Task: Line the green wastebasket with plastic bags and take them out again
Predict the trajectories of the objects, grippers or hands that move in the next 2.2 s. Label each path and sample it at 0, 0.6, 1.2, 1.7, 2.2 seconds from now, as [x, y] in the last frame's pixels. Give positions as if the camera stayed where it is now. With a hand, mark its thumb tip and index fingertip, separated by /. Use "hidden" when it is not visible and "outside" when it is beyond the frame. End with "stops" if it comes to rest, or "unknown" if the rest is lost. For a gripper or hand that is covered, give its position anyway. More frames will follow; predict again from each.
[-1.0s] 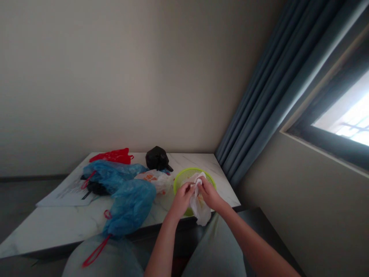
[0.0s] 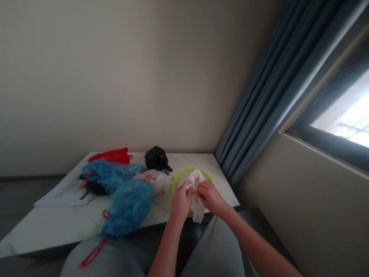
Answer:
white plastic bag with orange print: [196, 192] [195, 193] [197, 192] [196, 189] [201, 186]
left hand: [191, 187]/[193, 183] [191, 192]/[195, 197] [191, 189]/[194, 188] [177, 183]/[176, 181] [204, 192]/[201, 186]
right hand: [199, 194]/[198, 198] [198, 197]/[195, 193] [203, 195]/[203, 195] [217, 192]/[218, 194] [209, 191]/[208, 198]

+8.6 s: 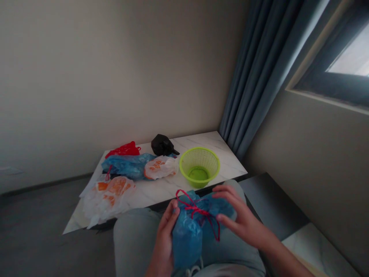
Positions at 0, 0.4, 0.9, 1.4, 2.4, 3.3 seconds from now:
blue bag with red drawstring: [195, 223] [187, 222] [189, 212] [202, 218] [192, 206] [202, 222]
left hand: [178, 209]/[178, 202] [166, 209]/[166, 207] [168, 212]/[166, 195] [192, 211]/[178, 196] unknown
right hand: [217, 214]/[213, 199] [227, 220]/[239, 218] [229, 202]/[220, 211] [228, 240]/[224, 229] [239, 197]/[235, 181] [226, 204]/[226, 213]

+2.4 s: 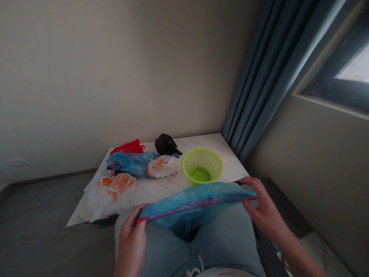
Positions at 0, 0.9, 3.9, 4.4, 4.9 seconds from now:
blue bag with red drawstring: [195, 206] [204, 223] [198, 168] [202, 168] [201, 171]
right hand: [243, 200]/[240, 184] [230, 206]/[229, 216] unknown

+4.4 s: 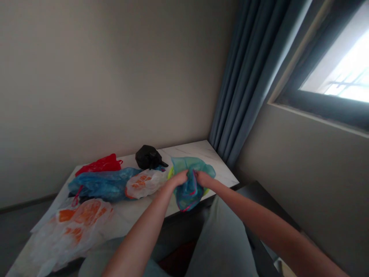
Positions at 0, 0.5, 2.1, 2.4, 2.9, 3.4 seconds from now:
right hand: [193, 174]/[192, 177] [199, 171]/[195, 170] [208, 172]/[207, 174] [213, 173]/[212, 171] [209, 183]/[212, 179] [209, 180]/[211, 184]

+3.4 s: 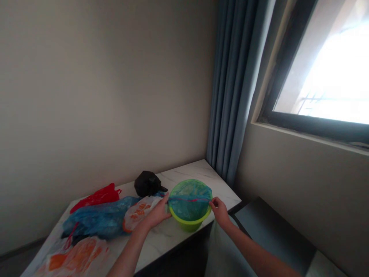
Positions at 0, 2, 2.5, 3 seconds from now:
green plastic wastebasket: [190, 205] [185, 199] stops
left hand: [171, 213]/[172, 194] [163, 199]/[164, 200] [164, 202]/[164, 203] [165, 202]/[169, 206]
right hand: [209, 201]/[212, 205] [200, 180]/[196, 186] [195, 180]/[193, 184] unknown

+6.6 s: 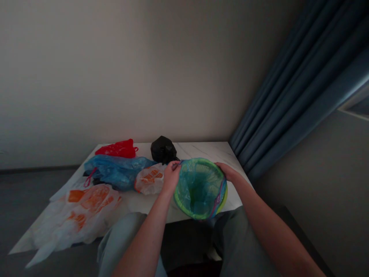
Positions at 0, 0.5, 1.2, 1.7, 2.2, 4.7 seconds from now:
blue bag with red drawstring: [200, 189] [201, 187] [198, 182] [200, 181] [203, 182] [198, 174]
green plastic wastebasket: [202, 188] [198, 181] stops
left hand: [181, 165]/[180, 163] [180, 166]/[179, 163] [172, 163]/[175, 162] [182, 167]/[181, 166] [181, 185]/[176, 177] [166, 170]/[166, 165]

